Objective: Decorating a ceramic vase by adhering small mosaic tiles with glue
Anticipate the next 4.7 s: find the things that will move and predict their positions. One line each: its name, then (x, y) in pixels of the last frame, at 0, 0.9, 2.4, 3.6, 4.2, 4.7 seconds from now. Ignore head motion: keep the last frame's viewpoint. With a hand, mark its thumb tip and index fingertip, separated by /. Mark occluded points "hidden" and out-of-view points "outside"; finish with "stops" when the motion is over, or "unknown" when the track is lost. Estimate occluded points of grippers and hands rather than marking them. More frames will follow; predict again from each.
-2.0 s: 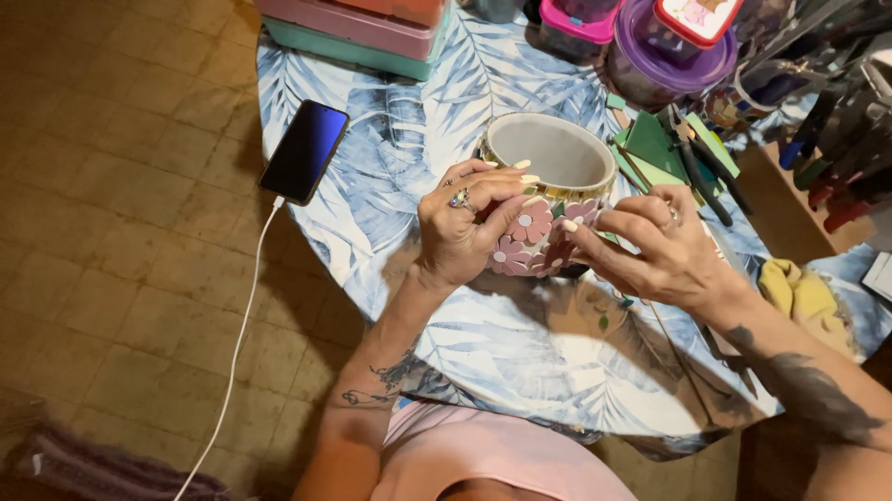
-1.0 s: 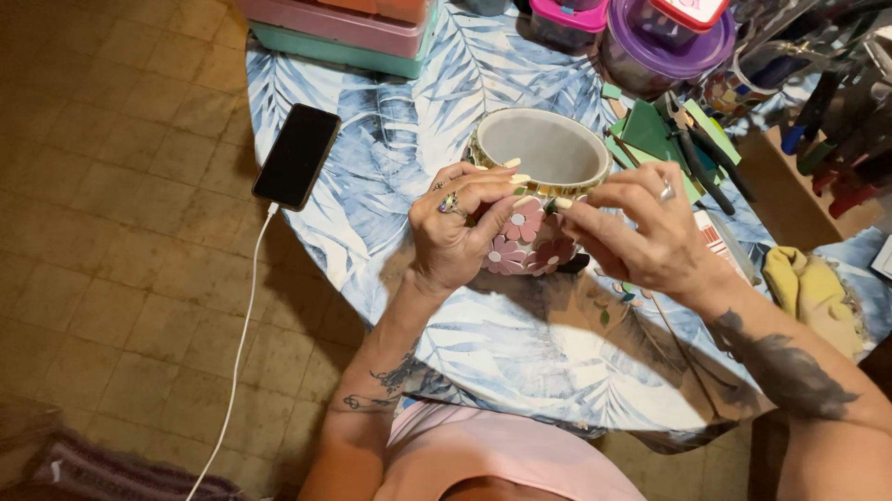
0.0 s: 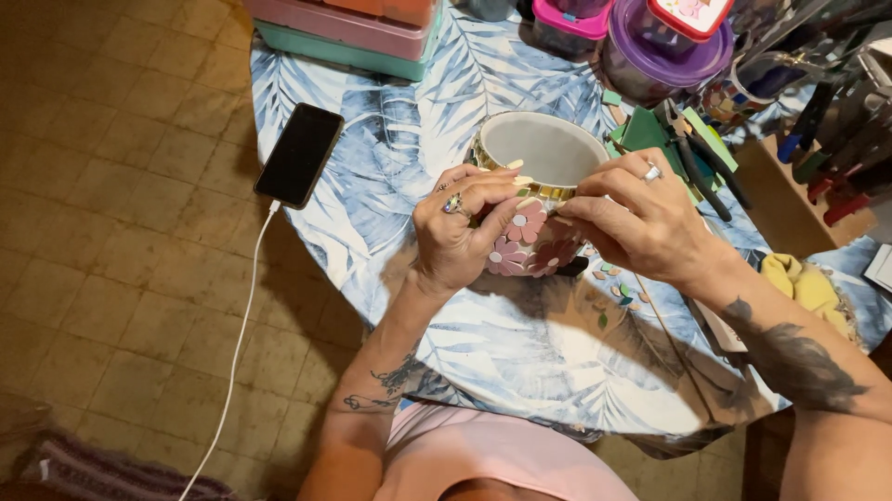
left hand: (524, 195)/(517, 192) (522, 195)/(518, 192) (528, 196)/(521, 193) (533, 203)/(530, 198) (575, 243)/(571, 239) (568, 257)/(551, 231)
right hand: (562, 214)/(566, 207) (559, 203)/(564, 204) (561, 253)/(561, 217) (630, 212)/(638, 180) (582, 243)/(587, 233) (573, 234)/(575, 229)

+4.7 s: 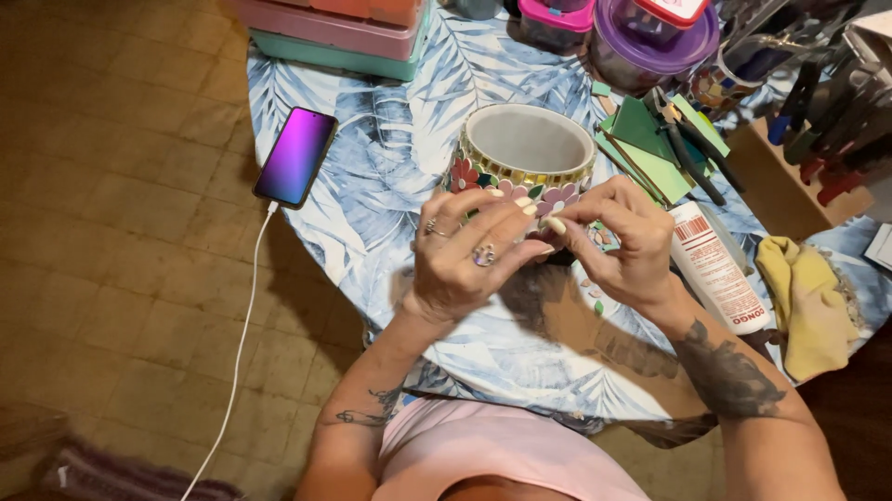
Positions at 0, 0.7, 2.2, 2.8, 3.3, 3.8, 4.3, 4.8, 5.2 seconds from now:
flower mosaic ceramic vase: (523, 182) (523, 184) (524, 185) (528, 184) (541, 182) (537, 182) stops
left hand: (548, 238)/(530, 213) (516, 216)/(517, 152) (523, 209)/(520, 162) (525, 207)/(525, 163) (513, 199)/(540, 162) (516, 190)/(544, 152) (522, 193)/(537, 154) (525, 195)/(539, 163) (527, 197)/(543, 169)
right hand: (555, 217)/(557, 212) (538, 206)/(543, 206) (546, 195)/(556, 197) (549, 194)/(563, 188) (566, 208)/(576, 199) (553, 200)/(561, 198) (557, 199)/(564, 193) (558, 195)/(557, 189) (550, 197)/(556, 190)

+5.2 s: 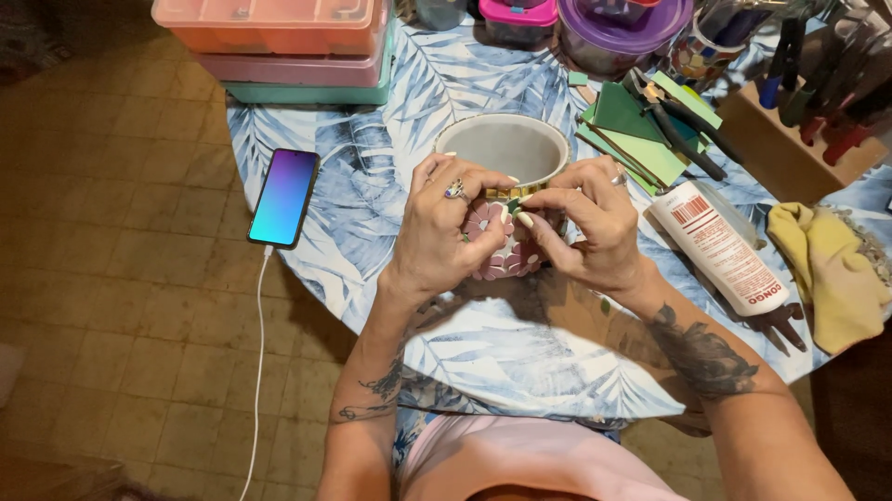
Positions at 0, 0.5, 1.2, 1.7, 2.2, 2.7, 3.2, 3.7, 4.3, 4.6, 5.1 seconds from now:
left hand: (501, 213)/(510, 184) (500, 215)/(509, 185) (497, 215)/(503, 185) (498, 215)/(505, 184) (496, 216)/(505, 187) (498, 215)/(506, 185) (506, 224)/(507, 184) (504, 227)/(506, 183) (507, 230)/(504, 187) (512, 224)/(510, 175) (515, 223)/(514, 179)
right hand: (523, 210)/(528, 202) (518, 212)/(549, 173) (523, 218)/(544, 184) (521, 218)/(540, 185) (525, 215)/(543, 182) (528, 213)/(542, 181) (529, 213)/(542, 183) (523, 216)/(543, 186) (526, 219)/(545, 187) (544, 230)/(540, 185) (541, 234)/(540, 184)

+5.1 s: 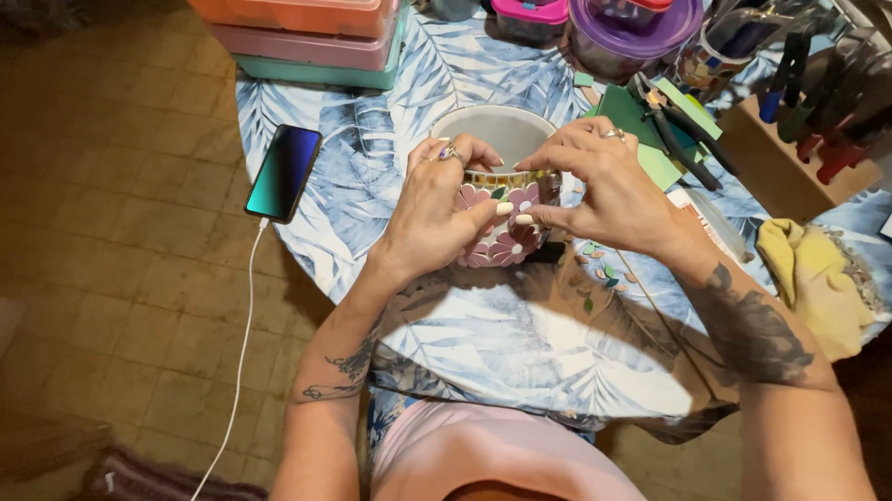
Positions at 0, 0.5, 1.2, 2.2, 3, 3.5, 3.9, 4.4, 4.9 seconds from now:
flower mosaic ceramic vase: (495, 186) (487, 186) (488, 179) (472, 148) (474, 146) (481, 157) (483, 162) (489, 169) (499, 165)
long wooden skewer: (655, 306) (655, 306) (655, 306) (655, 306) (655, 306) (655, 306) (655, 306) (655, 306) (633, 274)
left hand: (496, 209)/(496, 165) (496, 208)/(492, 163) (498, 205)/(486, 153) (487, 192)/(472, 167) (476, 181)/(477, 150) (493, 195)/(481, 149) (494, 199)/(484, 146) (500, 203)/(491, 149) (516, 193)/(500, 128)
right hand: (520, 222)/(522, 173) (507, 204)/(508, 172) (509, 198)/(506, 169) (499, 192)/(498, 160) (501, 179)/(503, 163) (504, 182)/(503, 164) (509, 188)/(507, 164) (557, 166)/(553, 143) (649, 318)/(665, 298)

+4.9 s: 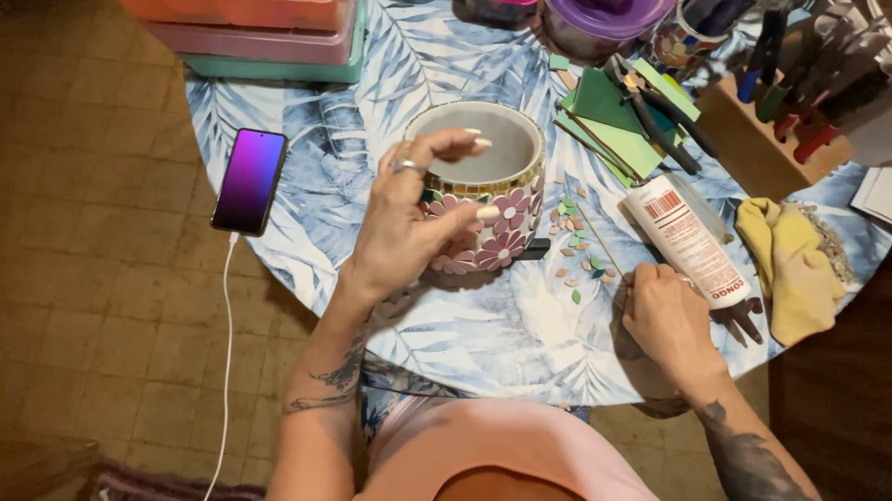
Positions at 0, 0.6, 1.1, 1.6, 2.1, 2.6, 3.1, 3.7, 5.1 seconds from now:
flower mosaic ceramic vase: (475, 186) (475, 187) (479, 186) (474, 181) (457, 166) (449, 154) (453, 157) (455, 165) (452, 167)
long wooden skewer: (615, 267) (765, 210) (698, 304) (708, 270) (636, 142) (597, 122) (610, 151) (619, 151) (611, 203)
left hand: (495, 214)/(473, 147) (499, 225)/(470, 166) (495, 204)/(486, 181) (495, 211)/(481, 179) (483, 207)/(471, 175) (473, 190)/(466, 173) (476, 198)/(467, 175) (482, 205)/(468, 183) (476, 199)/(466, 182)
right hand: (632, 310)/(647, 288) (698, 238)/(702, 233) (615, 289)/(582, 289) (594, 227)/(584, 212) (541, 168)/(520, 174) (535, 150)/(522, 169) (528, 169)/(515, 178) (532, 177)/(521, 173) (494, 196)/(496, 195)

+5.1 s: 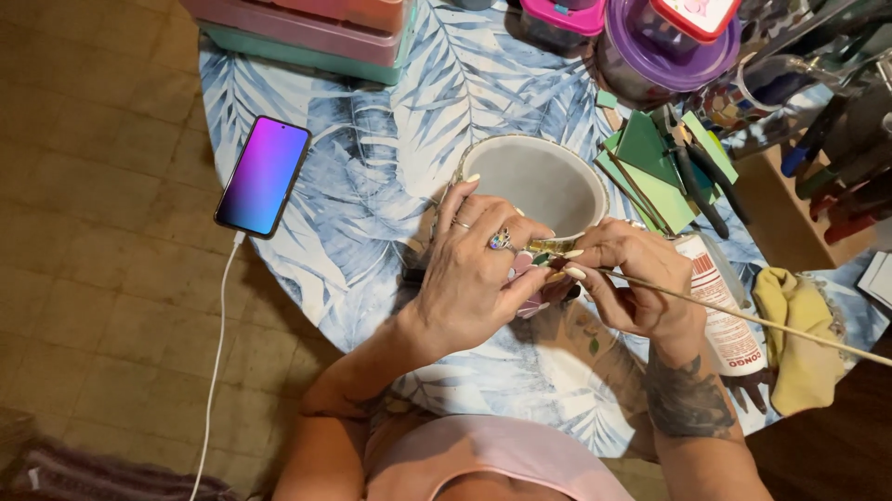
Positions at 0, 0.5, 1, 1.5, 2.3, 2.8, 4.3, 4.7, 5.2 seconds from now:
flower mosaic ceramic vase: (530, 223) (530, 224) (530, 223) (526, 224) (528, 227) (526, 227) (583, 255) (597, 265) (597, 265)
long wooden skewer: (725, 310) (727, 310) (729, 309) (728, 303) (735, 328) (694, 404) (745, 427) (744, 422) (752, 421)
left hand: (550, 261)/(543, 242) (547, 264)/(541, 247) (549, 262)/(537, 249) (548, 267)/(538, 249) (550, 264)/(539, 255) (546, 263)/(543, 241) (574, 279)/(564, 246) (552, 233)/(544, 232) (559, 307)/(544, 283)
right hand: (576, 266)/(576, 263) (575, 265)/(578, 264) (570, 275)/(573, 271) (569, 276)/(578, 275) (567, 278)/(579, 278) (572, 281)/(581, 290) (625, 348)/(630, 351) (638, 360)/(637, 365) (656, 358)/(655, 346)

